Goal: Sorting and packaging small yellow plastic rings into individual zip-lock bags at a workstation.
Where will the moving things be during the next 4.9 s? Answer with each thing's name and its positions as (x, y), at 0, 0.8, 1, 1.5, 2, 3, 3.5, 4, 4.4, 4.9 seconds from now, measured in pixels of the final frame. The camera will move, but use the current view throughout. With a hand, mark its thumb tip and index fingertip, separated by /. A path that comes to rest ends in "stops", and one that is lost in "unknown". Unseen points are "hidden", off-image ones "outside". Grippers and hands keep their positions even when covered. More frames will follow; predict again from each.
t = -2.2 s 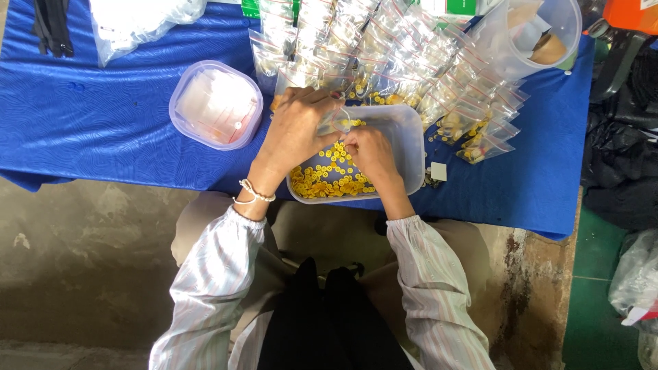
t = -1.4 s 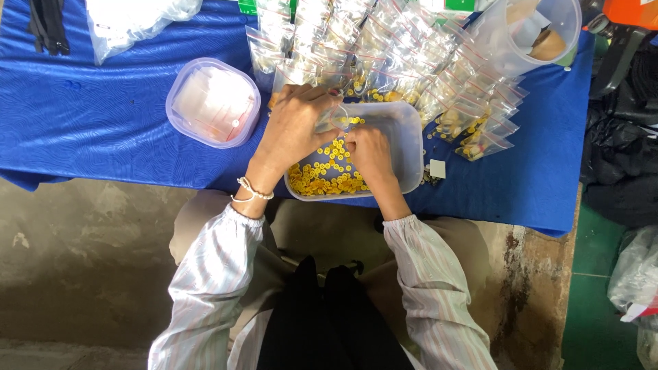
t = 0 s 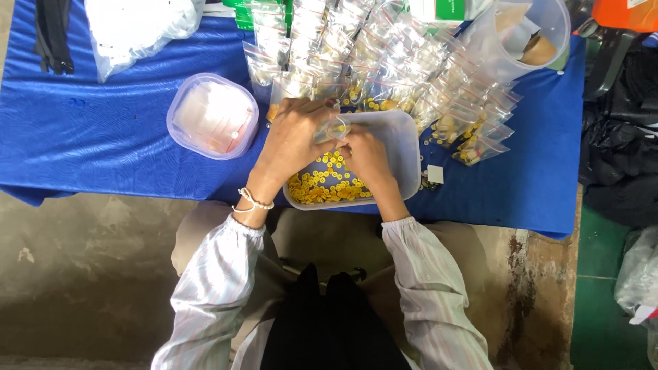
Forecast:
left hand: (332, 143)/(339, 117) (330, 144)/(331, 119) (332, 145)/(334, 120) (331, 145)/(334, 118) (332, 145)/(334, 116) (334, 143)/(337, 116) (334, 141)/(337, 116) (338, 142)/(342, 115) (344, 150)/(350, 123) (342, 146)/(343, 120)
right hand: (341, 151)/(340, 145) (352, 153)/(348, 146) (345, 151)/(344, 147) (335, 150)/(343, 150) (333, 159)/(338, 162) (362, 134)/(366, 129) (325, 180)/(323, 175) (339, 171)/(337, 169) (366, 131)/(365, 120) (363, 138)/(360, 132)

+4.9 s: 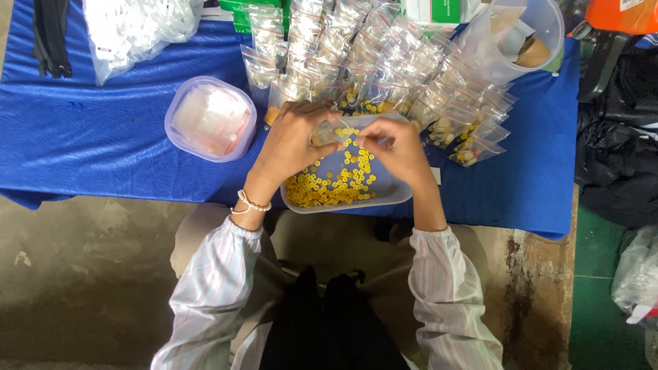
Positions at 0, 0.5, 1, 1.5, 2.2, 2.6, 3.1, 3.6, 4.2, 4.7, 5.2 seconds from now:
right hand: (359, 139)/(356, 132) (345, 171)/(345, 175) (334, 181)/(336, 180) (347, 168)/(340, 168) (341, 178)/(343, 179) (341, 175)/(351, 181) (361, 135)/(361, 128) (365, 162)/(363, 160) (350, 172)/(350, 169) (357, 162)/(351, 157) (357, 158)/(353, 158)

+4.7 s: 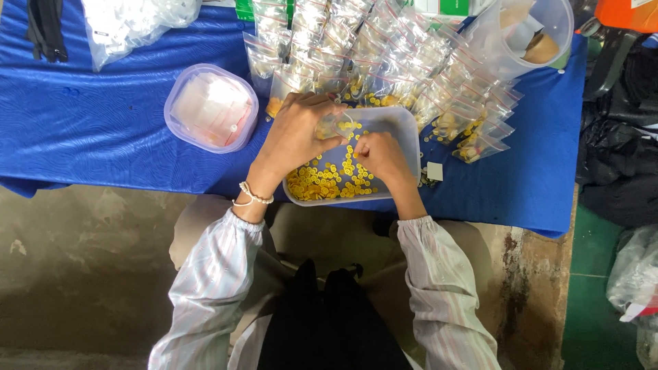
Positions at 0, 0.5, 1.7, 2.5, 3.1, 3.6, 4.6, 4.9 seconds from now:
right hand: (359, 156)/(354, 152) (360, 153)/(355, 153) (345, 169)/(343, 165) (345, 173)/(343, 173) (333, 163)/(333, 165) (331, 169)/(327, 167) (315, 188)/(314, 186) (319, 178)/(321, 175)

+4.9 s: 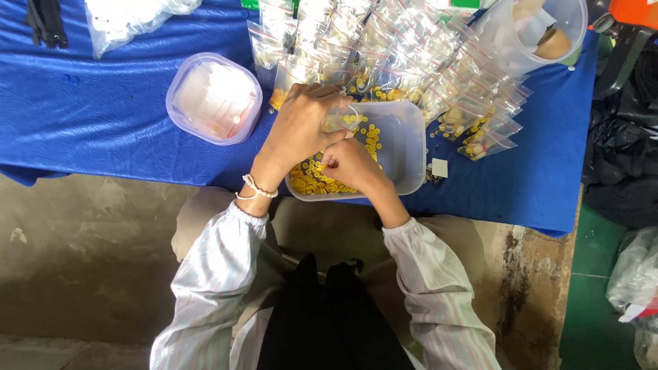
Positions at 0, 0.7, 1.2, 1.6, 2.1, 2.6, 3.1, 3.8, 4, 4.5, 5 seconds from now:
small clear zip-lock bag: (340, 119) (349, 121) (357, 125) (344, 121) (345, 109) (346, 105) (343, 104) (340, 118) (342, 119) (335, 105) (334, 98)
small yellow plastic ring: hidden (363, 148) (377, 143) (377, 138) hidden hidden hidden hidden hidden hidden hidden
left hand: (344, 135)/(347, 108) (356, 133)/(359, 105) (356, 127)/(362, 95) (352, 137)/(357, 113) (350, 125)/(356, 92) (356, 117)/(353, 76) (351, 115)/(348, 77) (348, 131)/(355, 103) (346, 134)/(354, 105) (345, 116)/(344, 87) (348, 110)/(343, 73)
right hand: (322, 173)/(324, 169) (369, 155)/(363, 144) (383, 146)/(378, 143) (383, 141)/(380, 137) (379, 133)/(374, 133) (303, 172)/(299, 166) (315, 167)/(313, 167) (374, 138)/(370, 134) (369, 151)/(364, 148) (385, 111)/(376, 115) (297, 172)/(298, 172)

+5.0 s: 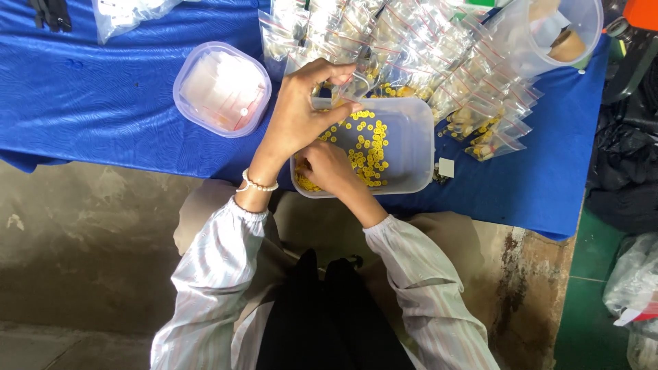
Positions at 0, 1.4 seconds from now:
small clear zip-lock bag: (347, 92) (357, 119)
left hand: (361, 105)/(357, 67) (362, 136)/(372, 111)
right hand: (302, 166)/(303, 166) (384, 120)/(378, 113)

